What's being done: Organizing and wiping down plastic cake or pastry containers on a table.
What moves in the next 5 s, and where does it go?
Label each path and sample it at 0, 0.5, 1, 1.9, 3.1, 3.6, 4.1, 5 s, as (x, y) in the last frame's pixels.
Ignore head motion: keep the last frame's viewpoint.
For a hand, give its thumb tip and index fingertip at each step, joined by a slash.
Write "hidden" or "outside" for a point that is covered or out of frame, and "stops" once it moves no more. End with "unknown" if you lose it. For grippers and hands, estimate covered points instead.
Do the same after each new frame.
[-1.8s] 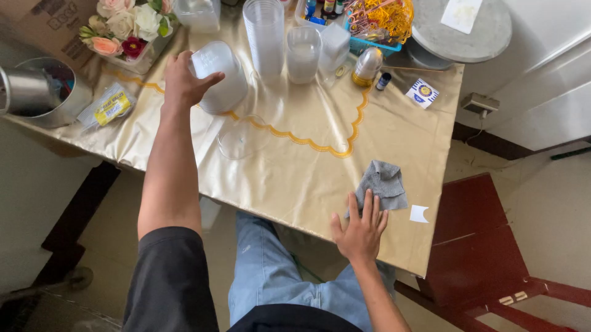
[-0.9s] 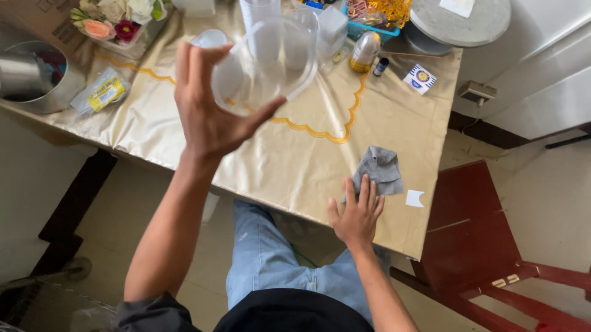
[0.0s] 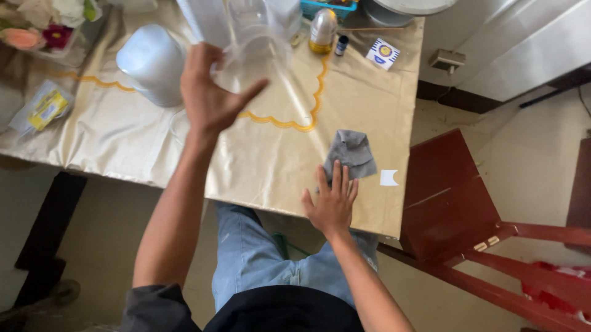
large upside-down stack of oval plastic containers: (152, 64) (152, 64) (152, 64) (152, 64) (159, 69) (147, 78) (125, 98) (119, 129)
clear oval plastic container: (256, 63) (248, 71) (249, 74) (238, 74) (226, 84) stops
left hand: (264, 80)/(220, 60) (252, 78)/(217, 63) (253, 82)/(221, 62) (245, 84)/(213, 66) (166, 68)/(123, 48) (153, 75)/(114, 63) (126, 95)/(90, 83) (144, 139)/(96, 119)

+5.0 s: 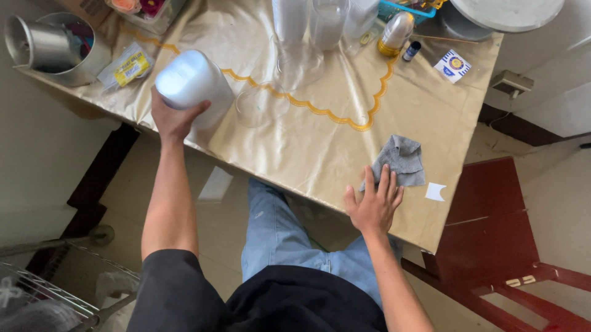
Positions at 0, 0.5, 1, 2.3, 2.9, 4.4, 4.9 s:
large upside-down stack of oval plastic containers: (194, 89) (250, 129) (343, 176) (347, 173) (347, 169) (353, 166) (352, 163)
clear oval plastic container: hidden hidden hidden (409, 119) (346, 89) stops
clear oval plastic container: hidden hidden hidden hidden hidden (450, 133) (392, 91)
left hand: (208, 104)/(171, 77) (254, 154)/(233, 110) (344, 198)/(337, 150) (346, 195)/(329, 150) (346, 195)/(336, 151) (347, 189)/(334, 148) (348, 189)/(336, 147)
right hand: (349, 189)/(368, 166) (353, 191)/(373, 169) (321, 199)/(342, 151) (465, 111)/(431, 92) (334, 158)/(344, 123) (529, 128)/(451, 111) (407, 73)/(426, 77)

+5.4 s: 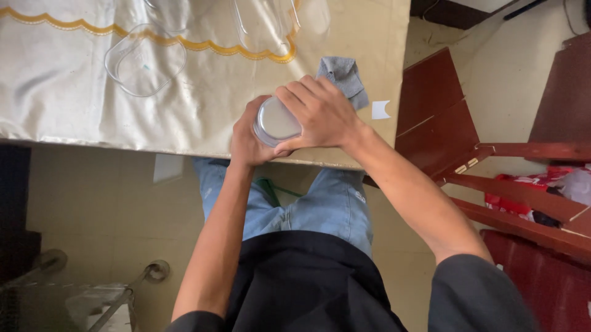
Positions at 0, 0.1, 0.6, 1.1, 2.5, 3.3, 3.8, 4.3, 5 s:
large upside-down stack of oval plastic containers: (284, 120) (283, 123) (290, 121) (316, 144) (316, 144) (345, 181) (376, 179) (404, 196) (384, 175)
clear oval plastic container: hidden hidden (363, 145) (315, 142) (98, 100) stops
clear oval plastic container: hidden hidden hidden hidden hidden hidden (238, 155) (80, 3) (96, 26)
left hand: (296, 147)/(269, 99) (296, 144)/(268, 98) (293, 145)/(265, 99) (318, 221)/(306, 183) (322, 141)/(299, 66) (294, 163)/(287, 136) (218, 152)/(218, 118) (89, 11)/outside (335, 167)/(330, 120)
right hand: (274, 151)/(281, 91) (275, 154)/(284, 92) (462, 152)/(346, 130) (336, 203)/(338, 119) (351, 170)/(358, 159) (340, 192)/(331, 137) (379, 197)/(370, 144) (427, 211)/(412, 168) (387, 203)/(390, 150)

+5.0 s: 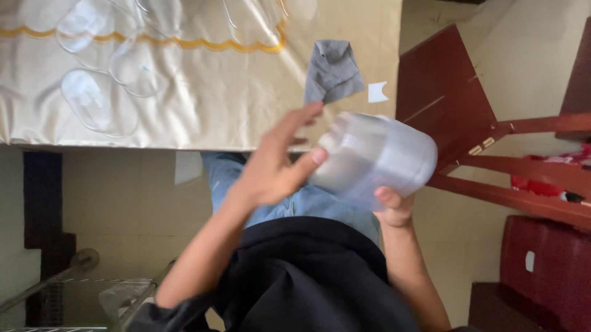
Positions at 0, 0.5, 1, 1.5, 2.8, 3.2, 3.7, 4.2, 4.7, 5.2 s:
large upside-down stack of oval plastic containers: (374, 160) (365, 184) (401, 188) (427, 151) outside (354, 3) stops
small stack of clear oval containers: hidden hidden (303, 170) (217, 145) (247, 184) (257, 161) (308, 177) (326, 193) (372, 192) (479, 180)
clear oval plastic container: hidden hidden hidden hidden hidden hidden hidden hidden (260, 193) (176, 118)
left hand: (325, 154)/(320, 105) (322, 180)/(305, 133) (275, 195)/(278, 135) (168, 158)/(212, 138) (214, 180)/(239, 179) (233, 158)/(244, 141) (293, 198)/(271, 149) (308, 220)/(287, 158) (235, 219)/(250, 154) (194, 121)/(153, 93)
right hand: (385, 189)/(389, 134) (361, 214)/(385, 138) (368, 219)/(404, 143) (459, 169)/(451, 124) (357, 21)/(393, 0) (357, 41)/(398, 19) (313, 228)/(320, 135) (325, 246)/(337, 147) (356, 242)/(383, 152) (495, 212)/(494, 157)

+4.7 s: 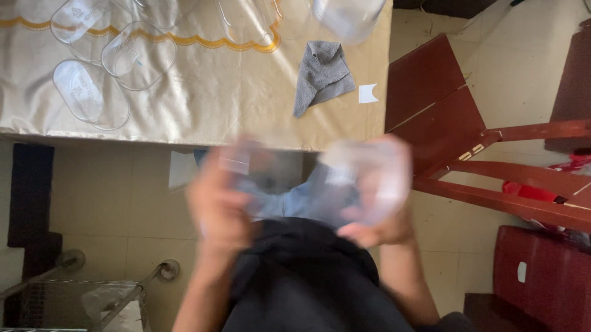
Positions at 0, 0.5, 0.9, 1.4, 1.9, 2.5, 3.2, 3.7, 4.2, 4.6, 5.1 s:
small stack of clear oval containers: (363, 183) (467, 176) (459, 184) (433, 148) (369, 156) (301, 106) (260, 121) (271, 111) (271, 106) stops
clear oval plastic container: (254, 173) (177, 107) (197, 33) (202, 35) stops
left hand: (228, 195)/(246, 140) (193, 111)/(155, 84) (228, 38)/(178, 9) (159, 111)/(65, 112) (149, 85)/(56, 66) (265, 201)/(255, 200) (298, 173)/(302, 170) (291, 180)/(292, 172) (208, 135)/(210, 121) outside outside
right hand: (346, 231)/(374, 145) (481, 207)/(481, 156) (472, 212)/(474, 158) (447, 168)/(448, 115) (374, 169)/(387, 134) (314, 119)/(321, 60) (284, 135)/(290, 99) (275, 132)/(297, 91) (266, 129)/(293, 82) (268, 128)/(295, 84) (272, 123)/(297, 82)

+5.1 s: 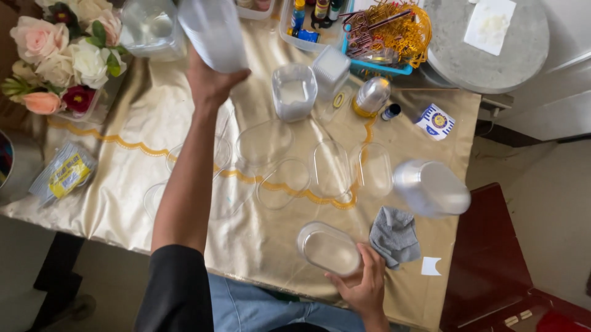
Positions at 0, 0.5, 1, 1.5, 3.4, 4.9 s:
small stack of clear oval containers: (330, 248) (330, 248) (330, 248) (330, 248) (332, 240) (356, 277)
tall stack of clear plastic containers: (214, 32) (186, 0) (200, 29) (200, 29) (200, 29) hidden
short stack of clear plastic tubs: (295, 92) (295, 92) (295, 92) (280, 76) (315, 215) hidden
left hand: (248, 73)/(209, 32) (228, 28)/(174, 4) (225, 72)/(200, 61) (279, 107)/(274, 87) outside (351, 304)/(332, 261)
right hand: (328, 273)/(361, 244) (326, 273)/(359, 244) (327, 274)/(360, 245) (325, 275)/(358, 246) (332, 270)/(363, 240) outside/(363, 261)

